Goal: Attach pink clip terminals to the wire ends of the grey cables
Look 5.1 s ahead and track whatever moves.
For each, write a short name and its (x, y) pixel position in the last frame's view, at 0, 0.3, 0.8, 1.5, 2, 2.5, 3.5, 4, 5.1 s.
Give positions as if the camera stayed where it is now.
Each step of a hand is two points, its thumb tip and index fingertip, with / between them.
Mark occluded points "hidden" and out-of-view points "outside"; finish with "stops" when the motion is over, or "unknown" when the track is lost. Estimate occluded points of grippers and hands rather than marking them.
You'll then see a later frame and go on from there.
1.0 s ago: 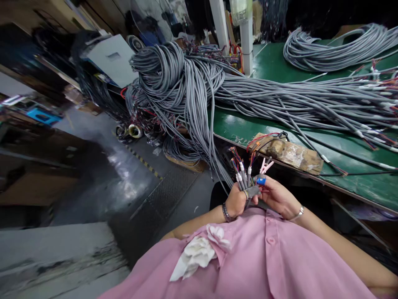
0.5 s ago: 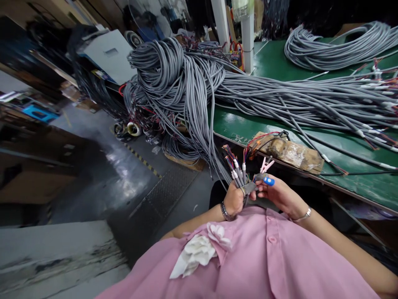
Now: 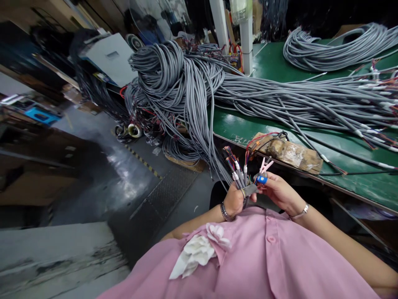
bunch of grey cables with coloured wire ends: (240, 176) (242, 177) (240, 167) (239, 170) (250, 182) (242, 176) (236, 175) (234, 172) (238, 172)
left hand: (255, 185)/(256, 194) (257, 191)/(257, 197) (257, 176)/(258, 185) (256, 181)/(256, 191) (265, 197)/(261, 204) (257, 184)/(258, 193) (251, 182)/(254, 190) (251, 181)/(254, 186) (256, 183)/(257, 191)
right hand: (259, 180)/(259, 182) (256, 183)/(257, 186) (273, 159)/(259, 168) (278, 160)/(261, 170) (258, 186)/(259, 191) (263, 184)/(263, 186) (258, 183)/(262, 186) (275, 166)/(266, 174) (274, 159)/(263, 168)

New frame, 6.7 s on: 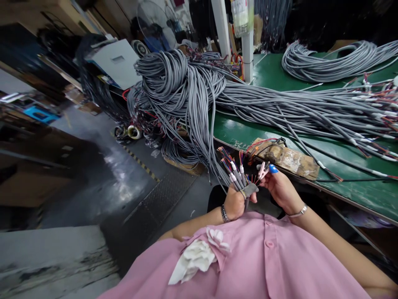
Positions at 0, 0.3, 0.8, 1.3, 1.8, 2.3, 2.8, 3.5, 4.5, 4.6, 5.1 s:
bunch of grey cables with coloured wire ends: (238, 177) (241, 175) (239, 177) (245, 182) (238, 177) (244, 176) (238, 183) (238, 193) (187, 207) (194, 199) (240, 188)
single grey cable: hidden hidden hidden hidden hidden hidden hidden (247, 187) (264, 206) (256, 207) (255, 199)
left hand: (255, 185)/(257, 192) (259, 182)/(260, 195) (256, 184)/(258, 196) (260, 191)/(260, 200) (255, 183)/(258, 191) (261, 185)/(261, 197) (255, 190)/(256, 198) (252, 202)/(255, 205) (204, 212)/(210, 214) (216, 211)/(219, 205) (257, 205)/(255, 200)
right hand: (270, 166)/(262, 172) (272, 165)/(260, 171) (274, 164)/(263, 168) (258, 187)/(257, 189) (272, 165)/(262, 173) (271, 164)/(263, 171) (277, 171)/(265, 178) (269, 203)/(265, 197) (269, 209)/(266, 205) (260, 208)/(261, 210) (252, 207)/(257, 208)

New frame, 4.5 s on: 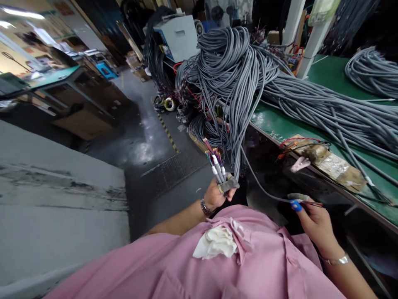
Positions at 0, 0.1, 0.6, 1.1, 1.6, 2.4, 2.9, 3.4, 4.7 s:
bunch of grey cables with coloured wire ends: (219, 171) (227, 167) (273, 173) (263, 165) (272, 174) (266, 164) (267, 167) (265, 166) (269, 165)
single grey cable: (287, 201) (278, 200) (285, 188) (274, 176) hidden hidden hidden hidden hidden
left hand: (234, 181)/(236, 186) (246, 184)/(247, 181) (290, 192)/(285, 189) (278, 177)/(275, 186) (287, 188)/(280, 190) (283, 177)/(278, 185) (285, 180)/(277, 189) stops
right hand: (293, 206)/(289, 201) (283, 202)/(283, 205) (280, 194)/(282, 199) (288, 183)/(285, 186) (284, 179)/(284, 183) (290, 178)/(287, 179) (289, 177)/(288, 182) (285, 177)/(284, 181) (302, 174)/(295, 179)

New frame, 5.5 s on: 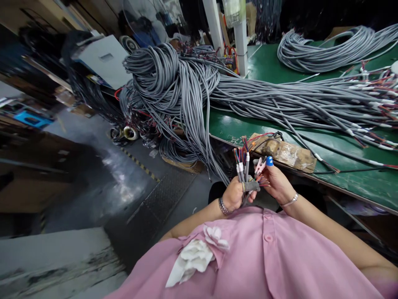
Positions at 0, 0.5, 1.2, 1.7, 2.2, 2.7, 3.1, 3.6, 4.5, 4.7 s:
bunch of grey cables with coloured wire ends: (242, 169) (239, 173) (239, 168) (239, 169) (239, 175) (242, 179) (238, 177) (237, 170) stops
left hand: (258, 182)/(258, 191) (255, 185)/(254, 195) (256, 181)/(255, 187) (255, 181)/(255, 188) (256, 186)/(255, 195) (258, 189)/(256, 198) (253, 184)/(253, 194) (253, 179)/(253, 189) stops
right hand: (269, 157)/(258, 165) (272, 158)/(259, 166) (268, 161)/(259, 168) (268, 161)/(259, 166) (261, 180)/(259, 186) (257, 185)/(259, 187) (256, 183)/(259, 187) (266, 160)/(259, 171) (268, 160)/(256, 164) (270, 159)/(258, 167)

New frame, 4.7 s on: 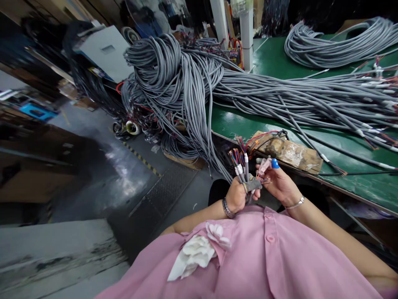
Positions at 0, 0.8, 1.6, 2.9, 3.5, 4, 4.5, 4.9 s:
bunch of grey cables with coloured wire ends: (241, 169) (238, 171) (240, 172) (246, 182) (237, 176) (241, 179) (244, 180) (235, 175)
left hand: (259, 182)/(258, 189) (257, 179)/(257, 187) (258, 181)/(257, 188) (261, 195)/(259, 201) (253, 185)/(255, 193) (258, 187)/(257, 194) (259, 190)/(257, 199) (251, 183)/(252, 192)
right hand: (274, 159)/(261, 167) (269, 162)/(262, 170) (271, 160)/(263, 169) (256, 185)/(257, 187) (254, 182)/(256, 185) (254, 182)/(257, 187) (255, 184)/(255, 187) (255, 182)/(259, 187)

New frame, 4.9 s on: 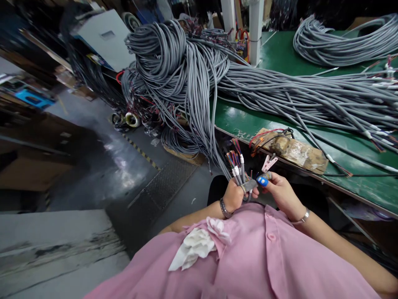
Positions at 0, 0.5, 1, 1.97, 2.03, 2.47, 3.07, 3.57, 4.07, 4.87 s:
bunch of grey cables with coloured wire ends: (238, 171) (243, 175) (239, 172) (249, 164) (247, 164) (244, 166) (244, 163) (245, 164) (241, 164) (239, 169)
left hand: (255, 180)/(255, 189) (260, 185)/(258, 194) (257, 183)/(256, 191) (265, 179)/(263, 188) (264, 180)/(262, 189) (262, 180)/(261, 187) (262, 178)/(262, 184) (262, 179)/(261, 186) (260, 177)/(261, 183) (257, 180)/(259, 186)
right hand: (259, 180)/(262, 185) (258, 179)/(258, 183) (274, 169)/(270, 174) (281, 156)/(268, 165) (282, 156)/(268, 164) (275, 159)/(267, 165) (281, 158)/(263, 162) (283, 155)/(268, 162) (278, 158)/(267, 166) (279, 157)/(266, 165)

